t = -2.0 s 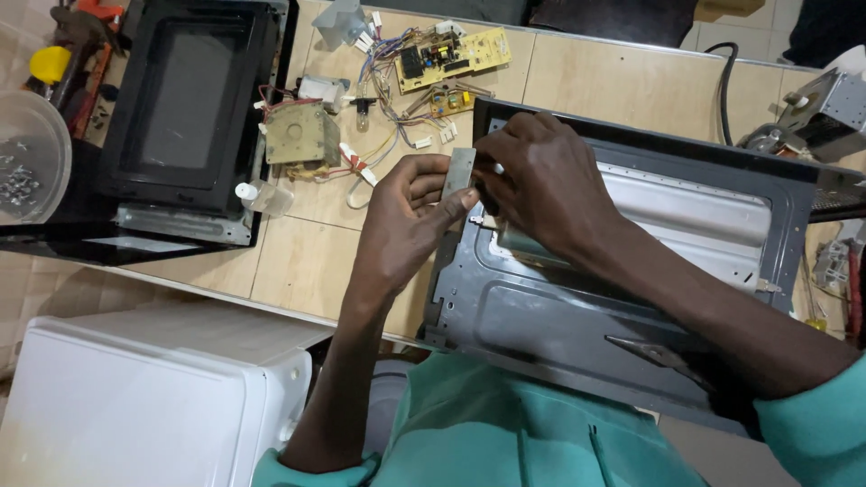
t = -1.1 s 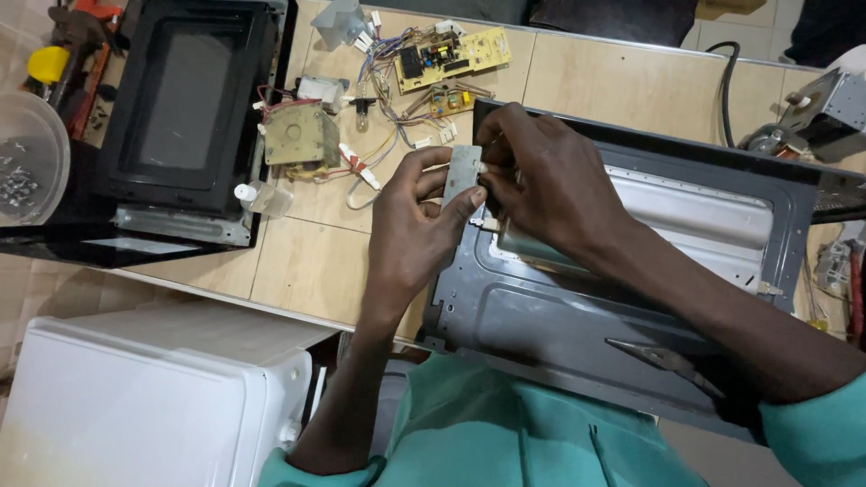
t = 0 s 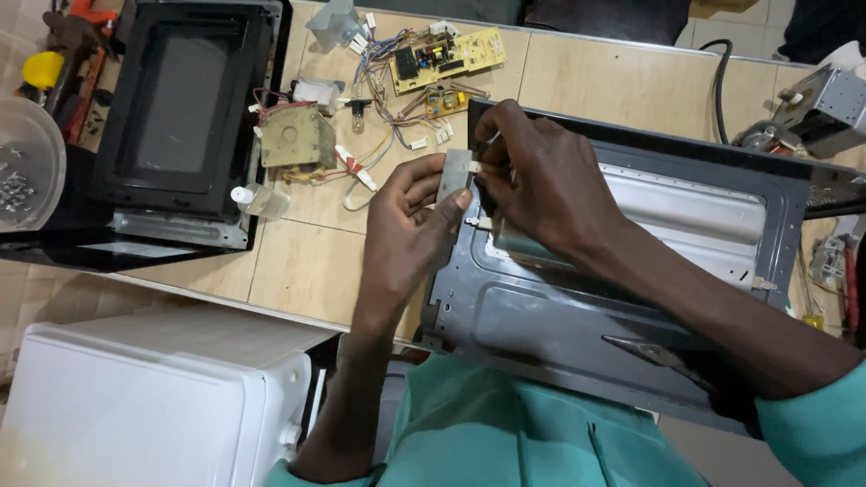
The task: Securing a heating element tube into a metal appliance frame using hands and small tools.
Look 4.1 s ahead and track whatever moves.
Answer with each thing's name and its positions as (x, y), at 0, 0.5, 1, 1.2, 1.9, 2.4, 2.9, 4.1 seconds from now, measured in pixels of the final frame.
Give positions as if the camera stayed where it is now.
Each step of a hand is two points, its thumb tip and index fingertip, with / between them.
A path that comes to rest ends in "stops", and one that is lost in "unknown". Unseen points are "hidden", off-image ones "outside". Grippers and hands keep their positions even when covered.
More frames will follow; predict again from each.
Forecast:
small grey metal bracket plate: (453, 180) (468, 186) (478, 189) (483, 192) (480, 194) (470, 197) (492, 198) (488, 196)
heating element tube with white ceramic ends: (476, 166) hidden hidden hidden (451, 166) stops
left hand: (468, 194)/(444, 157) (465, 185)/(447, 150) (468, 179)/(459, 146) (469, 185)/(461, 159) (445, 171)/(457, 159) (444, 170)/(458, 163) (441, 167)/(455, 160) (443, 228)/(449, 203)
right hand: (485, 180)/(476, 135) (493, 181)/(481, 136) (495, 192)/(486, 138) (501, 206)/(492, 150) (474, 257)/(472, 140) (467, 249)/(467, 147) (485, 249)/(477, 150) (477, 251)/(478, 166)

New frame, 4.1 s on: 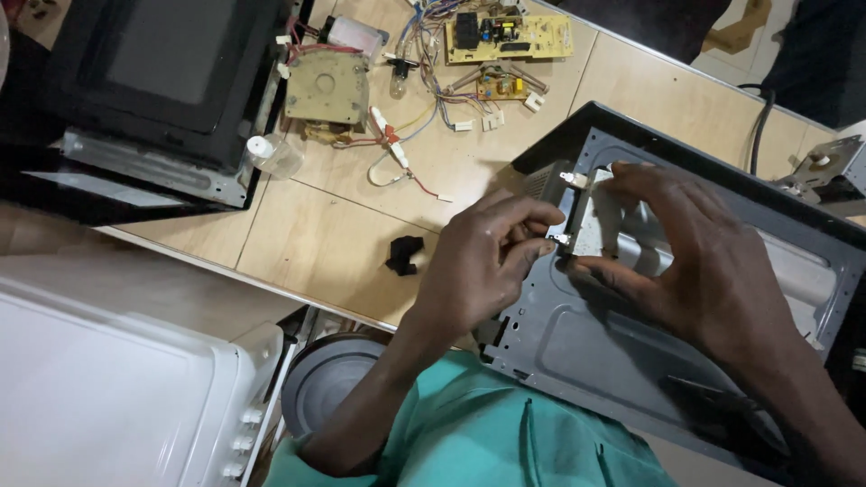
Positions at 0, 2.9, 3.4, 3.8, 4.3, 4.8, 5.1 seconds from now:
heating element tube with white ceramic ends: (575, 180) (625, 195) (735, 248) stops
heating element tube with white ceramic ends: (560, 238) (538, 240) (808, 344) stops
left hand: (545, 245)/(560, 219) (595, 274)/(653, 176) (613, 202)/(638, 171) (606, 195)/(620, 181) (606, 200)/(615, 185) (610, 203)/(622, 187) (607, 203)/(616, 183)

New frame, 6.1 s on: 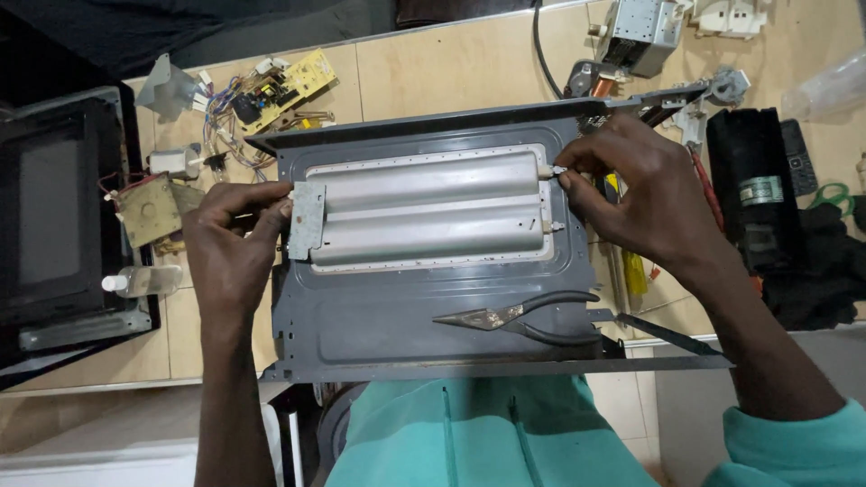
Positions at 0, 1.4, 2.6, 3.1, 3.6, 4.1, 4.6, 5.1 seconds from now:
heating element tube with white ceramic ends: (425, 183) (549, 170) (549, 169) (551, 169) (545, 172) (545, 168) (549, 168) (555, 170)
left hand: (288, 204)/(288, 184) (414, 179)/(414, 154) (544, 192)/(542, 159) (539, 190)/(543, 166) (533, 192)/(540, 164) (546, 186)/(542, 171) stops
right hand: (565, 180)/(563, 162) (562, 177)/(561, 165) (562, 172)/(566, 170) (566, 173)/(572, 167) (576, 174)/(582, 174) (561, 177)/(575, 166) (604, 172)/(607, 162) (581, 283)/(586, 284)

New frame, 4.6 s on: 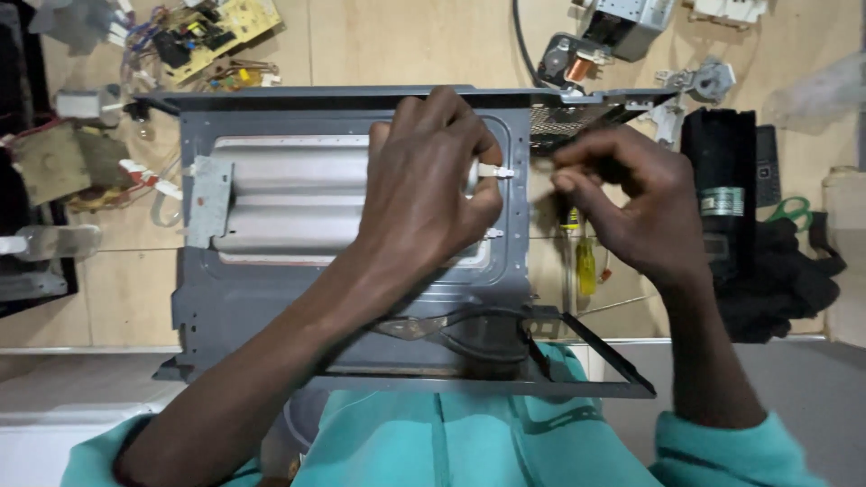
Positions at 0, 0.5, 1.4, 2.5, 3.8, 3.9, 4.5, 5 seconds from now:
thin metal screwdriver shaft: hidden hidden hidden (586, 212) (520, 204) stops
right hand: (552, 181)/(558, 169) (533, 280)/(537, 282) (525, 252)/(526, 258) (598, 237)/(602, 240) (540, 218)/(533, 241) (539, 218)/(539, 241) (543, 239)/(537, 253) (537, 236)/(536, 251)

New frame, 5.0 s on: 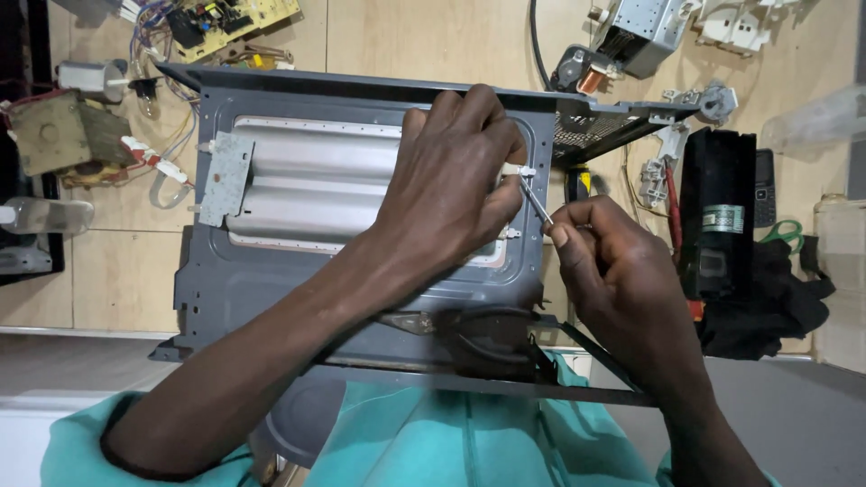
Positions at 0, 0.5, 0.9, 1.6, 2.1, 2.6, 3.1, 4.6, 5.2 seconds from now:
thin metal screwdriver shaft: (537, 204) (537, 206) (538, 205) (536, 203) (536, 203) (534, 203) (531, 201) (573, 146) (578, 146)
right hand: (555, 232)/(552, 248) (556, 234)/(555, 248) (554, 236)/(552, 244) (559, 225)/(540, 242) (558, 223)/(538, 244) (558, 229)/(542, 245) (553, 228)/(539, 245) (530, 178)/(535, 178) (527, 177)/(532, 171)

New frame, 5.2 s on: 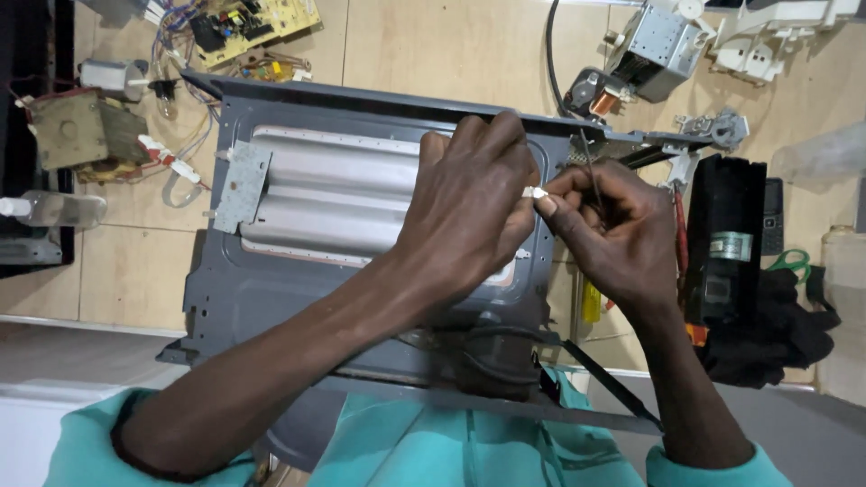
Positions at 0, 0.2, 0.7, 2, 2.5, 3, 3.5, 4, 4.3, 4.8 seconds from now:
small grey metal bracket plate: (242, 188) (242, 188) (242, 188) (242, 188) (242, 188) (242, 190) (262, 187) (249, 184) (236, 183) (240, 185)
heating element tube with white ceramic ends: (534, 192) (531, 190) (532, 192) (210, 156) (210, 156) (210, 156) (210, 156) hidden hidden hidden
heating element tube with white ceramic ends: (522, 254) (522, 254) (522, 254) (522, 254) (270, 202) (257, 206) (233, 216) (206, 215) stops
thin metal screwdriver shaft: (591, 173) (586, 172) (585, 176) hidden hidden (187, 159) (218, 143) (275, 159) (471, 155) (467, 226)
left hand: (519, 210)/(519, 192) (515, 206)/(517, 191) (515, 208)/(520, 191) (103, 202)/(108, 163) (196, 235)/(190, 209) (201, 232)/(191, 210) (212, 241)/(196, 205) (216, 234)/(197, 137) (200, 236)/(190, 137) (210, 240)/(211, 138)
right hand: (540, 200)/(545, 195) (537, 198)/(543, 191) (544, 201)/(549, 191) (603, 206)/(616, 179) (332, 244)/(344, 185) (211, 258)/(190, 126) (245, 248)/(222, 138) (291, 225)/(251, 137) (431, 226)/(452, 158) (443, 277)/(449, 208)

